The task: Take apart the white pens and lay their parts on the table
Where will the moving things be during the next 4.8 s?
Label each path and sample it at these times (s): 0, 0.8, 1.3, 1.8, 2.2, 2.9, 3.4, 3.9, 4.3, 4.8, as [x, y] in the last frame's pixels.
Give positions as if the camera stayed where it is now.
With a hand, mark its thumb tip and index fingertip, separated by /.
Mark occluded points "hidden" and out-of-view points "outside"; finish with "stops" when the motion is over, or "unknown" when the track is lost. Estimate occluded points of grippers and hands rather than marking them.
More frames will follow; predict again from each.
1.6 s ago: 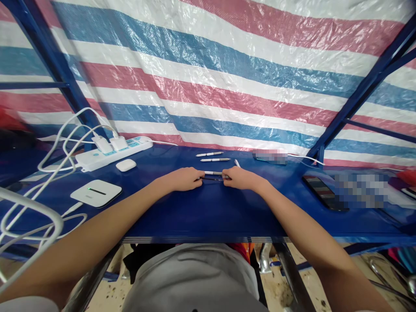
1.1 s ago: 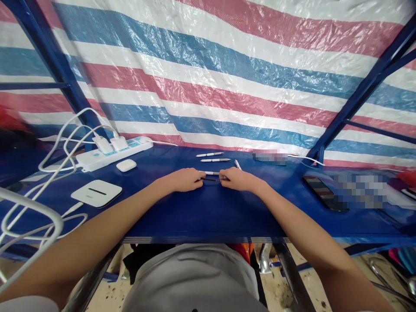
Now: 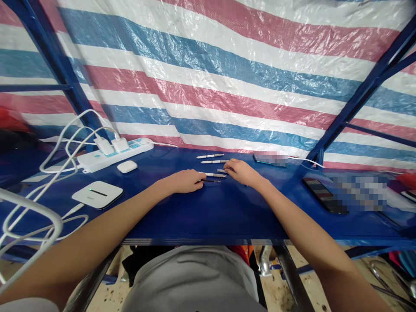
white pen: [205, 180] [205, 180] [204, 180] [205, 180] [197, 165] hidden hidden hidden hidden hidden
white pen: [238, 165] [238, 165] [241, 174] [243, 171] [244, 172] [245, 173] [245, 173] [245, 172] [244, 172] [236, 159]
left hand: [203, 183]/[202, 186] [203, 184]/[203, 185] [203, 184]/[203, 185] [204, 183]/[203, 185] [196, 170]/[196, 172] [194, 170]/[200, 167] [195, 169]/[201, 164] [192, 169]/[197, 168] [193, 170]/[197, 168] [196, 168]/[200, 163]
right hand: [226, 171]/[223, 171] [225, 180]/[224, 182] [236, 171]/[239, 172] [237, 172]/[242, 172] [237, 168]/[240, 169] [234, 173]/[232, 175] [239, 165]/[237, 167] [238, 173]/[236, 175] [240, 171]/[244, 170] [240, 165]/[243, 165]

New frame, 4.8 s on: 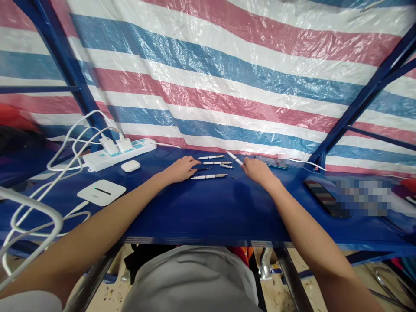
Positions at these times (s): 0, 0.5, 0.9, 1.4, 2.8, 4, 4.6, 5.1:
white pen: [238, 160] [214, 176] [213, 176] [212, 173] [211, 175] [203, 167] stops
gray pen grip: hidden hidden hidden hidden [220, 175] [230, 157] [226, 172] [227, 172]
left hand: [198, 168]/[202, 164] [210, 180]/[206, 180] [211, 178]/[205, 179] [210, 175]/[208, 175] [209, 176]/[209, 178] [205, 169]/[202, 171] [204, 170]/[202, 172] [206, 171]/[206, 172]
right hand: [241, 167]/[245, 166] [217, 180]/[219, 179] [219, 178]/[220, 179] [220, 175]/[221, 176] [221, 173]/[220, 178] [235, 156]/[234, 157] [231, 173]/[231, 173] [233, 179]/[234, 180]

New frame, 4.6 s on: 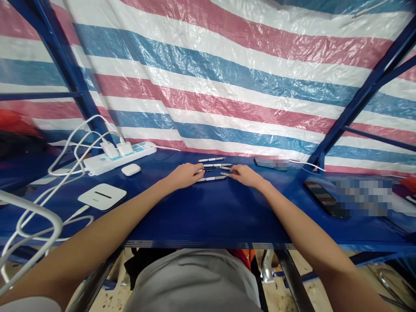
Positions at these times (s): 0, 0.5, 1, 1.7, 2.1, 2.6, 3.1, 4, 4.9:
white pen: [203, 171] [206, 171] [206, 180] [205, 180] [205, 181] [209, 181] [210, 182] [208, 176] [203, 174]
left hand: [204, 172]/[202, 174] [206, 174]/[206, 174] [206, 183]/[206, 185] [208, 183]/[206, 185] [207, 184]/[206, 186] [208, 186]/[208, 188] [209, 187]/[209, 189] [207, 180]/[212, 179] [202, 176]/[204, 176]
right hand: [231, 175]/[231, 175] [233, 181]/[233, 182] [231, 184]/[231, 186] [229, 185]/[228, 187] [229, 186]/[228, 188] [225, 189]/[227, 189] [224, 189]/[226, 188] [222, 174]/[222, 172] [224, 183]/[220, 180]

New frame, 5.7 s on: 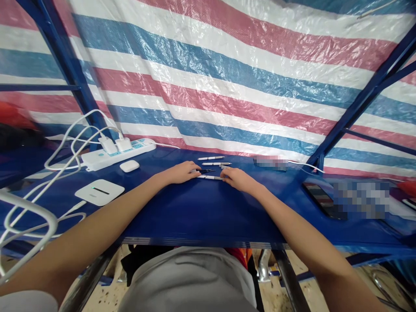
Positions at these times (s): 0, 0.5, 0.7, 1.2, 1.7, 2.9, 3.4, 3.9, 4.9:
left hand: [201, 174]/[202, 171] [198, 174]/[202, 176] [195, 172]/[199, 175] [193, 171]/[196, 174] [195, 172]/[200, 172] [197, 174]/[202, 174] stops
right hand: [224, 179]/[221, 179] [226, 181]/[222, 180] [224, 181]/[224, 181] [224, 181]/[224, 182] [214, 179]/[213, 177] [212, 182]/[211, 176] [213, 183]/[211, 177] stops

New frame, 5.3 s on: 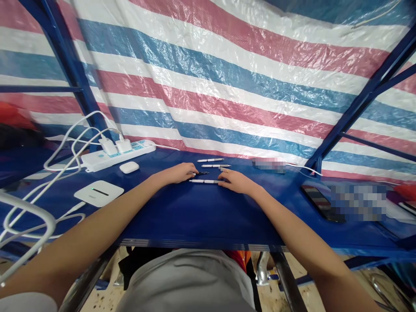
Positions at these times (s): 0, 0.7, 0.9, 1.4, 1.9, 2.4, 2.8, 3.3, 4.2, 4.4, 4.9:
white pen: [197, 173] [189, 164] [186, 166] [179, 172] stops
white pen: [205, 181] [206, 180] [207, 181] [211, 181] [210, 181] [210, 180] [209, 179] [206, 179] [202, 175] [202, 175] [197, 174]
gray pen grip: hidden hidden hidden hidden [216, 181] [215, 180] [215, 179] [216, 177] [223, 166] [228, 160] [227, 172]
left hand: [194, 175]/[199, 174] [191, 169]/[190, 166] [202, 175]/[203, 174] [208, 182]/[203, 184] [208, 181]/[200, 184] [208, 181]/[201, 184] [208, 180]/[208, 181] [211, 177]/[210, 183] [211, 176]/[206, 182] [210, 176]/[209, 179] [200, 178]/[198, 178]
right hand: [219, 184]/[218, 181] [219, 183]/[220, 183] [218, 184]/[219, 185] [217, 184]/[218, 184] [216, 183]/[218, 182] [216, 181]/[218, 181] [218, 180]/[220, 180] [220, 178]/[220, 177] [226, 164]/[225, 166] [234, 155]/[231, 160] [226, 165]/[229, 172]

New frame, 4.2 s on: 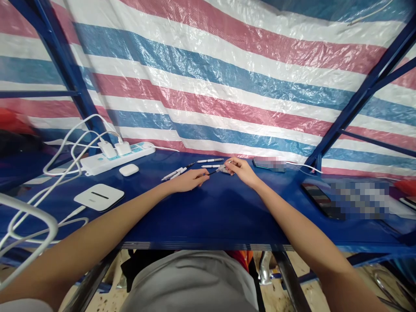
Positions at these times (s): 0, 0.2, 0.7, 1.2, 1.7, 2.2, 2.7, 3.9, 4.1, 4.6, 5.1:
white pen: [202, 176] [202, 175] [197, 175] [194, 174] [188, 175] [183, 175] stops
gray pen grip: [222, 166] [228, 160] [227, 172] [218, 176] [212, 177] [213, 183] [213, 184] [213, 185] [213, 183] stops
left hand: [210, 177]/[206, 183] [210, 177]/[208, 180] [200, 178]/[198, 179] [195, 175]/[194, 170] [206, 178]/[207, 177] [210, 184]/[206, 186] stops
right hand: [226, 164]/[224, 166] [233, 155]/[230, 160] [225, 165]/[229, 172] [219, 179]/[215, 177] [220, 179]/[212, 176] [216, 185]/[215, 185] [216, 187]/[220, 187] [216, 188]/[218, 188] [215, 185]/[218, 187] stops

